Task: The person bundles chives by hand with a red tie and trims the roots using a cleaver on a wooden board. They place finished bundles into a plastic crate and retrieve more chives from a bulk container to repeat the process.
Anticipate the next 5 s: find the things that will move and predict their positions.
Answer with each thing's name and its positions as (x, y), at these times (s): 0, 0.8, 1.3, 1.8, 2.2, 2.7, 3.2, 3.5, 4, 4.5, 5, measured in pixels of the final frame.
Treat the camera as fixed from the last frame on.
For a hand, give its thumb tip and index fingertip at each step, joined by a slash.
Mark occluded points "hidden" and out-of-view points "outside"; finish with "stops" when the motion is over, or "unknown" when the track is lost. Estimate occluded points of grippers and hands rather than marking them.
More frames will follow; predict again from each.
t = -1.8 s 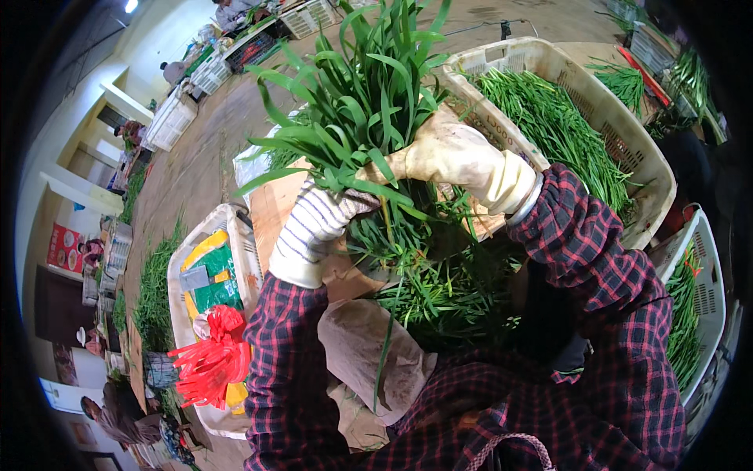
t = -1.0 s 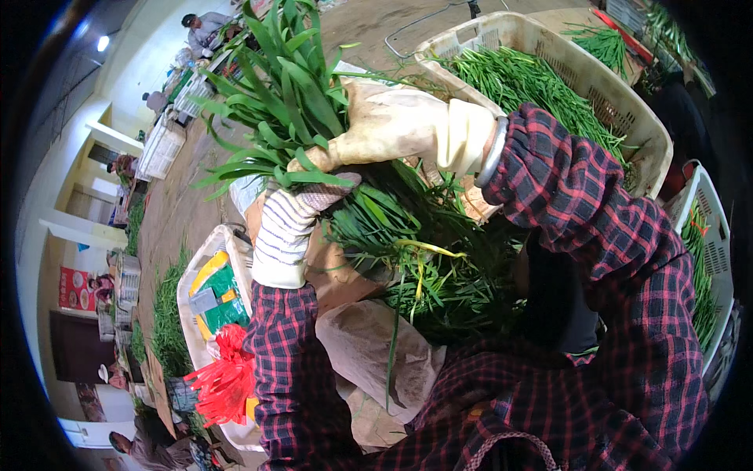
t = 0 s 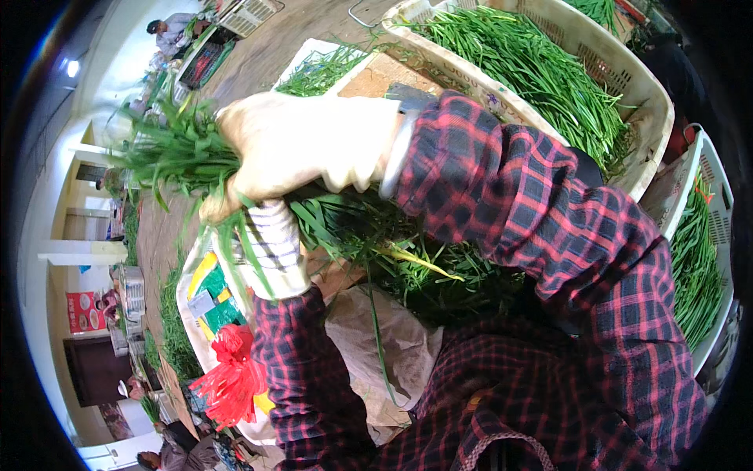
bunch of green chives: (300, 206) (258, 235) (222, 226) (225, 206) (219, 185) (235, 164) (227, 187) (230, 181) (237, 174) (227, 163) (238, 128)
left hand: (264, 166)/(274, 154) (128, 198)/(142, 204) (112, 207)/(123, 204) (108, 187)/(118, 188) (95, 200)/(107, 196) (96, 171)/(108, 172) (105, 183)/(116, 178) (108, 172)/(120, 168) (106, 183)/(119, 177) (97, 167)/(109, 161) (87, 164)/(100, 154)
right hand: (240, 204)/(241, 152) (444, 268)/(447, 256) (439, 311)/(407, 246) (449, 246)/(447, 243) (437, 253)/(443, 246) (336, 198)/(345, 219) (469, 270)/(469, 259) (384, 248)/(379, 209) (446, 276)/(455, 273) (367, 244)/(354, 221) (385, 230)/(366, 214)

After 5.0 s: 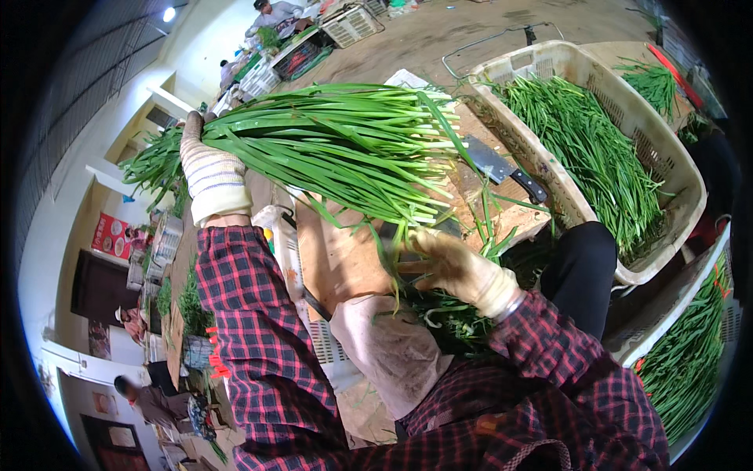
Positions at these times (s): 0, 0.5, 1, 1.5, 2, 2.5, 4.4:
bunch of green chives: (318, 141) (292, 152) (318, 149) (299, 198) (273, 200) (277, 191) (285, 221)
left hand: (180, 119)/(194, 117) (165, 143)/(180, 134) (159, 102)/(177, 88) (187, 170)/(201, 170) (175, 183)/(189, 170) (177, 172)/(191, 164) (164, 181)/(179, 180)
right hand: (417, 255)/(405, 241) (483, 330)/(488, 317) (451, 218)/(432, 202) (429, 301)/(417, 254) (498, 325)/(500, 298) (488, 263)/(482, 276) (474, 317)/(468, 327)

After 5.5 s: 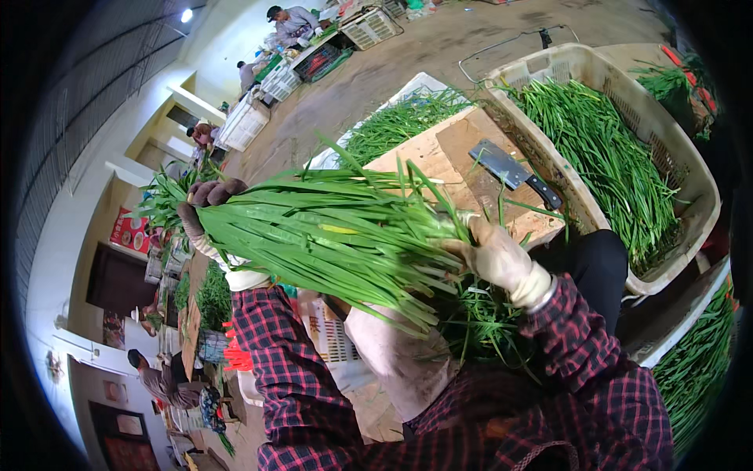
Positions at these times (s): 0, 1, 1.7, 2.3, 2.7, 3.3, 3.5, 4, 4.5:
bunch of green chives: (315, 233) (323, 257) (300, 245) (309, 253) (286, 251) (299, 251) (297, 248) (298, 258) (296, 272)
left hand: (176, 206)/(191, 194) (198, 212)/(217, 205) (183, 208)/(201, 206) (199, 193)/(216, 196) (164, 216)/(180, 218) (181, 214)/(197, 206) (175, 225)/(190, 218) (165, 246)/(180, 237) (154, 267)/(167, 258)
right hand: (458, 250)/(453, 227) (485, 263)/(464, 260) (403, 269)/(403, 236) (430, 292)/(426, 274) (482, 341)/(486, 339) (429, 271)/(430, 250) (444, 315)/(444, 300) (457, 261)/(459, 264) (462, 256)/(458, 244)

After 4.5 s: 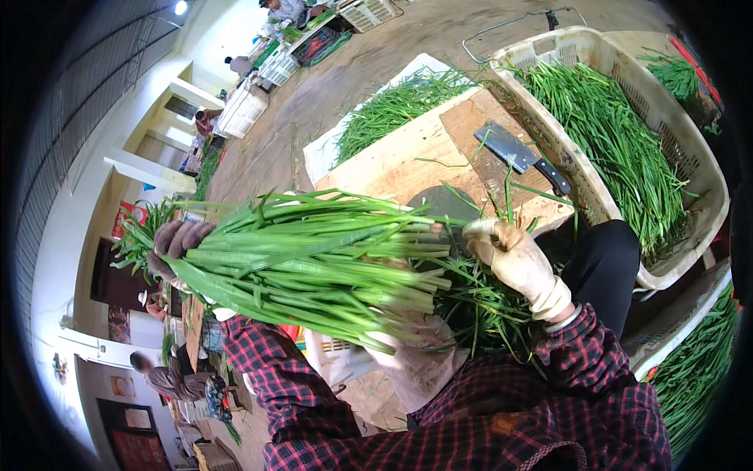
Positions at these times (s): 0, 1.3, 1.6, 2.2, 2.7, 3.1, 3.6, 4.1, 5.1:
bunch of green chives: (294, 259) (286, 302) (312, 285) (300, 264) (314, 252) (307, 259) (304, 257) (311, 256) (308, 261)
left hand: (147, 261)/(159, 251) (117, 289)/(123, 309) (150, 252)/(155, 248) (176, 260)/(183, 245) (179, 231)/(192, 217) (166, 226)/(178, 212) (163, 226)/(176, 215) (167, 232)/(180, 217) (176, 234)/(187, 222)
right hand: (470, 242)/(465, 229) (498, 296)/(504, 280) (458, 242)/(438, 222) (463, 304)/(466, 278) (409, 260)/(401, 254) (463, 270)/(464, 269) (481, 283)/(480, 272) (414, 273)/(401, 250) (522, 83)/(495, 75)

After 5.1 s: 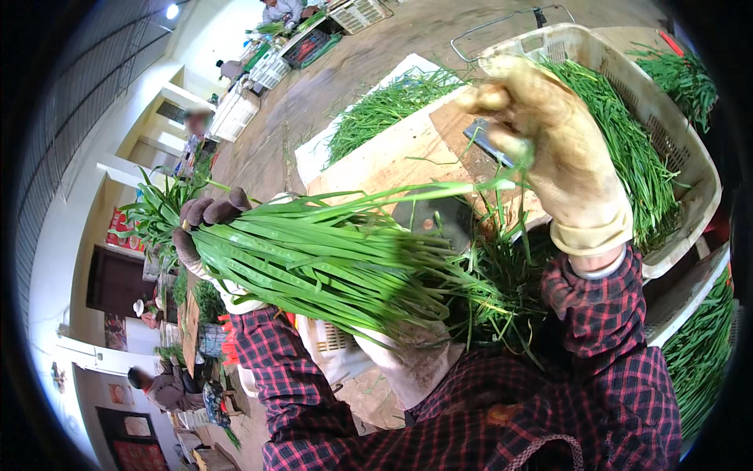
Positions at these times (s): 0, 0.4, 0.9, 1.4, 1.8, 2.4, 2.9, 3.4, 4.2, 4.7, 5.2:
bunch of green chives: (306, 257) (283, 272) (277, 269) (299, 266) (291, 266) (293, 261) (286, 248) (302, 243) (346, 231) (349, 235) (300, 230)
left hand: (175, 233)/(186, 221) (149, 253)/(160, 242) (156, 251)/(167, 241) (170, 247)/(183, 239) (160, 248)/(171, 242) (164, 238)/(175, 230) (168, 225)/(181, 218) (181, 200)/(195, 192) (229, 167)/(255, 167) (222, 181)/(239, 175) (165, 195)/(179, 198)
right hand: (509, 79)/(484, 72) (518, 206)/(525, 213) (388, 269)/(385, 243) (474, 278)/(471, 286) (472, 267)/(468, 224) (497, 276)/(511, 283) (431, 294)/(436, 285) (499, 307)/(511, 317) (245, 213)/(279, 211) (485, 266)/(457, 250) (509, 313)/(513, 309)

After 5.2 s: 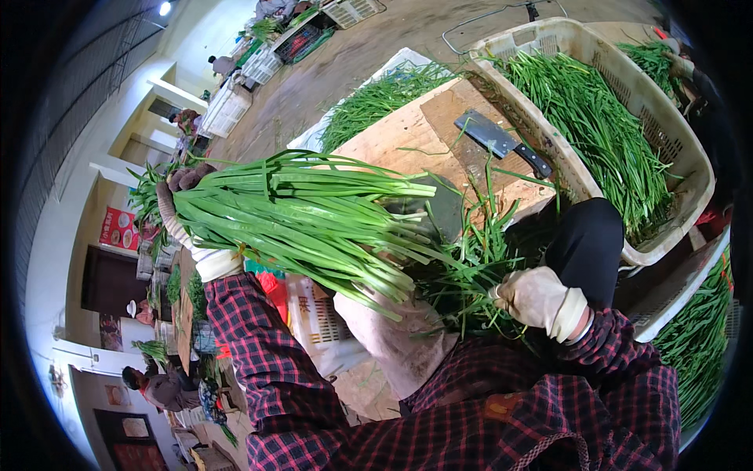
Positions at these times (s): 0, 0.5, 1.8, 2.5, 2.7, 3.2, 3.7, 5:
bunch of green chives: (288, 218) (286, 173) (299, 182) (310, 169) (315, 159) (313, 168) (300, 189) (301, 235)
left hand: (156, 185)/(170, 188) (219, 96)/(238, 98) (207, 137)/(217, 134) (206, 134)/(217, 132) (212, 121)/(224, 119) (228, 155)/(224, 140) (192, 167)/(210, 159) (191, 205)/(205, 197)
right hand: (501, 302)/(504, 297) (316, 224)/(336, 121) (430, 258)/(442, 241) (434, 227)/(441, 222) (480, 281)/(483, 275) (386, 273)/(397, 267) (450, 213)/(458, 189) (401, 222)/(388, 214)

